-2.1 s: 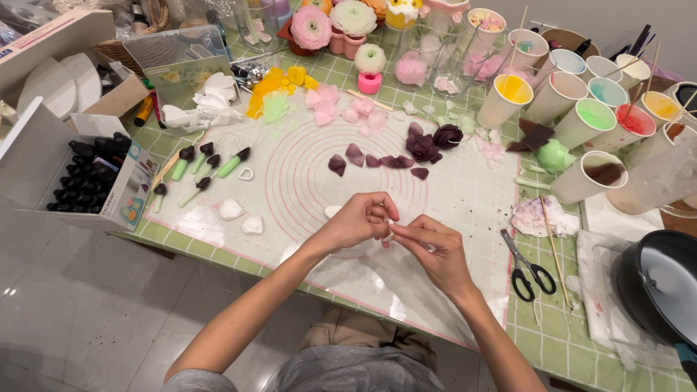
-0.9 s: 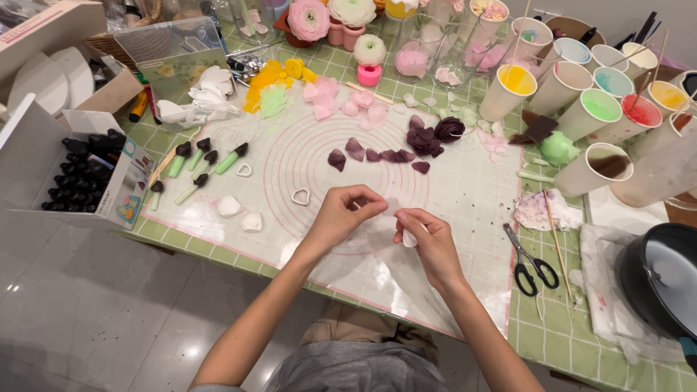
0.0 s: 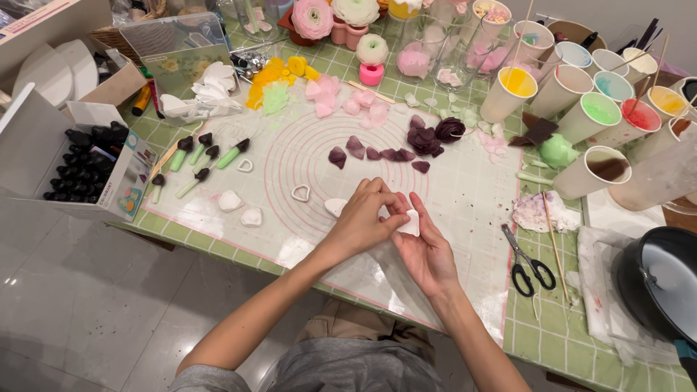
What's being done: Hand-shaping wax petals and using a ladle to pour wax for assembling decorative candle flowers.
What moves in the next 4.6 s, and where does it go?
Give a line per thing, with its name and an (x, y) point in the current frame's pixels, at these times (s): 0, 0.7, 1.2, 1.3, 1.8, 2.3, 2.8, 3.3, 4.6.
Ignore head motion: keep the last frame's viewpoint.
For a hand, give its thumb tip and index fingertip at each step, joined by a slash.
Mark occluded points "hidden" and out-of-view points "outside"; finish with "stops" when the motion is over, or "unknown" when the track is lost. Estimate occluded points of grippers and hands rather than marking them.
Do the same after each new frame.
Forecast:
white petal mold, top half: (335, 206) (335, 206) (335, 206) (335, 206) (335, 206) (343, 204) (350, 202) (404, 219) (428, 218)
white petal mold, bottom half: (411, 224) (416, 240) (421, 223) (418, 224) (415, 221) (401, 229) (405, 224) (409, 229) (427, 227)
left hand: (406, 220)/(400, 218) (404, 217)/(397, 215) (416, 222)/(410, 221) (417, 222)/(411, 220) (412, 217)/(407, 213) (372, 206)/(377, 199) (350, 216)/(356, 185) (398, 237)/(425, 205) (414, 214)/(426, 207)
right hand: (424, 215)/(409, 193) (412, 224)/(405, 226) (439, 210)/(421, 207) (438, 211)/(418, 205) (432, 212)/(413, 198) (421, 219)/(397, 213) (429, 214)/(401, 207) (434, 214)/(408, 212) (421, 221)/(420, 211)

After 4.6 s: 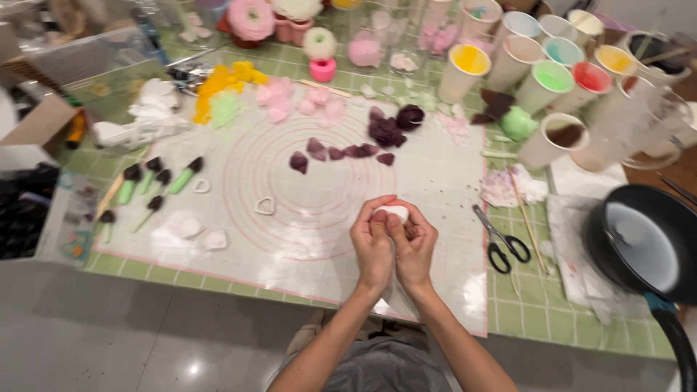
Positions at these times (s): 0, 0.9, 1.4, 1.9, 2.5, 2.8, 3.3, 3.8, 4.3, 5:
white petal mold, top half: (393, 212) (334, 199) (287, 203) stops
white petal mold, bottom half: (396, 219) (393, 213) (397, 222) (403, 227) (412, 233) (412, 236) (412, 234) (410, 229) (410, 229) (415, 232)
thin translucent pale wax petal: hidden hidden hidden (385, 213) (391, 219) (388, 216) (391, 218) (392, 216) (393, 218) (374, 194)
left hand: (381, 209)/(393, 199) (327, 190)/(324, 188) (378, 216)/(382, 203) (374, 213)/(374, 210) (380, 223)/(380, 213) (377, 218)/(375, 217) (379, 220)/(379, 219) (380, 222)/(378, 218) (380, 221)/(378, 218) (361, 195)/(365, 193)
right hand: (390, 214)/(389, 204) (411, 211)/(390, 199) (408, 220)/(393, 209) (421, 212)/(400, 213) (387, 225)/(382, 229) (389, 232)/(387, 232) (389, 226)/(381, 226) stops

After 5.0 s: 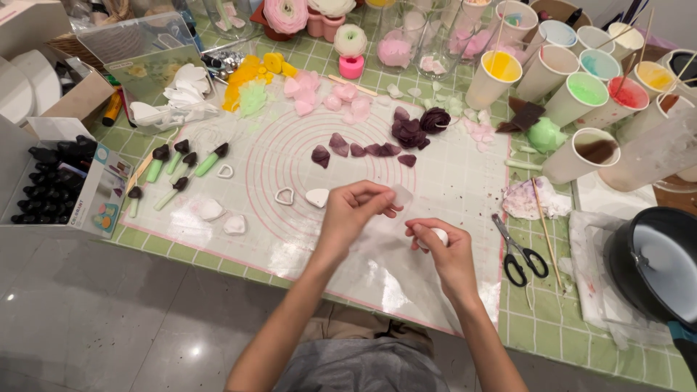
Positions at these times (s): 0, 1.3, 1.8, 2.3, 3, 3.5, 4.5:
white petal mold, bottom half: (438, 237) (441, 235) (477, 235) (522, 251) (550, 254) (536, 252) (492, 248)
thin translucent pale wax petal: (401, 196) (423, 204) (405, 187) hidden hidden hidden (454, 179)
left hand: (388, 196)/(392, 194) (413, 207)/(415, 205) (398, 192)/(396, 183) (375, 104)/(378, 104) (334, 99)/(332, 97) (342, 122)/(341, 119) (445, 174)/(448, 172)
right hand: (416, 228)/(407, 227) (428, 225)/(417, 226) (456, 223)/(447, 220) (496, 239)/(494, 239) (531, 238)/(523, 251) (516, 236)/(512, 232) (510, 213)/(481, 201)

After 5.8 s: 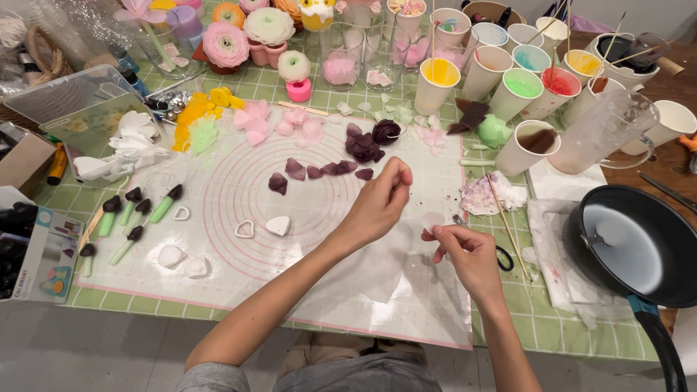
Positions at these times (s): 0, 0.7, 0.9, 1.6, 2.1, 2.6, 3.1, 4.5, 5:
white petal-shaped outline cutter: (245, 229) (245, 229) (245, 229) (245, 229) (245, 229) (245, 229) (245, 229) hidden (359, 223)
white petal mold, bottom half: hidden hidden (473, 254) (525, 267) (548, 293) (550, 302) (536, 295) hidden hidden
thin translucent pale wax petal: (432, 221) (419, 211) hidden hidden hidden hidden hidden hidden hidden
left hand: (408, 190)/(404, 183) (404, 206)/(413, 168) (341, 135)/(339, 103) (369, 132)/(370, 133) (514, 222)/(496, 233) (538, 224)/(551, 231) (532, 282)/(546, 246) (323, 233)/(320, 210) (360, 233)/(360, 213)
right hand: (437, 230)/(426, 234) (433, 232)/(425, 231) (473, 223)/(452, 218) (534, 237)/(523, 235) (575, 257)/(560, 270) (550, 262)/(528, 233) (591, 253)/(504, 249) (430, 235)/(427, 222) (375, 230)/(369, 217)

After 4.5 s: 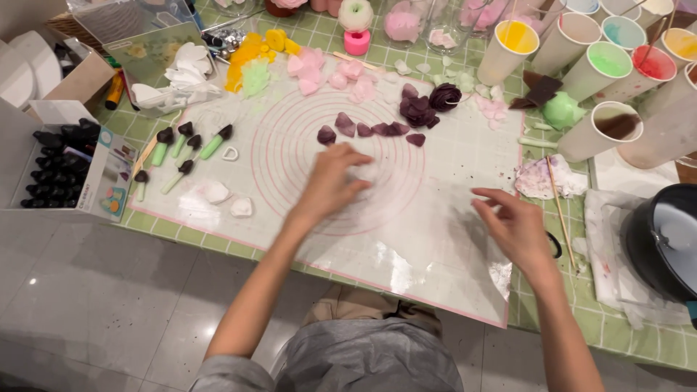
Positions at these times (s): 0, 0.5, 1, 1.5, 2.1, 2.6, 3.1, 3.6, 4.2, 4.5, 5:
white petal-shaped outline cutter: hidden (404, 184) (405, 183) (404, 182) (408, 183) (406, 186) (411, 175) (417, 164) (435, 197) (443, 199) (450, 177)
left hand: (367, 187)/(368, 163) (402, 195)/(405, 174) (407, 194)/(407, 173) (406, 190)/(407, 173) (404, 192)/(410, 177) (399, 192)/(406, 188) (395, 189)/(415, 182) (415, 170)/(419, 157) (437, 198)/(440, 187) (441, 199)/(440, 189) (449, 176)/(454, 172)
right hand: (479, 205)/(477, 192) (421, 192)/(416, 178) (424, 198)/(418, 192) (425, 201)/(416, 187) (443, 201)/(431, 184) (442, 202)/(433, 190) (441, 203)/(432, 191) (433, 198)/(434, 175) (438, 212)/(440, 187) (457, 206)/(455, 188) (478, 201)/(469, 201)

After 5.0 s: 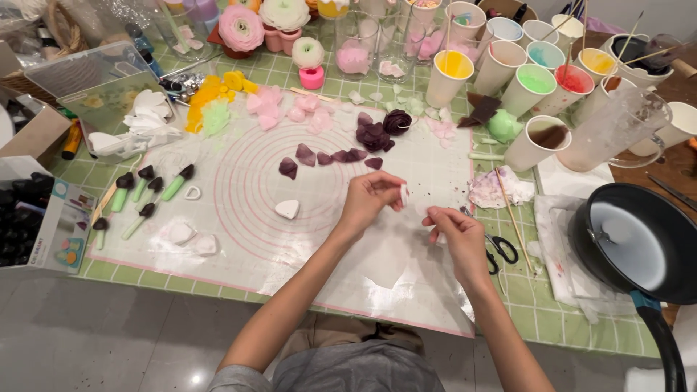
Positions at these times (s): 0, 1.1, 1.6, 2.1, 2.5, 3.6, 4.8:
white petal-shaped outline cutter: (403, 194) (422, 174) stops
white petal mold, top half: (288, 209) (288, 209) (288, 209) (288, 209) (307, 213) (366, 224) (385, 217)
white petal mold, bottom half: hidden (413, 228) (409, 230) (405, 230) (384, 232) (378, 229) (386, 223)
thin translucent pale wax petal: hidden (407, 213) (408, 225) (403, 226) (384, 230) hidden hidden
left hand: (401, 194)/(405, 189) (402, 208)/(400, 209) (411, 226)/(400, 225) (402, 224)/(396, 221) (303, 212)/(298, 195) (374, 249)/(373, 205) (376, 217)/(380, 205)
right hand: (431, 214)/(423, 215) (425, 217)/(414, 214) (425, 219)/(402, 208) (419, 220)/(396, 210) (402, 223)/(377, 218) (398, 218)/(370, 219) (388, 220)/(377, 209)

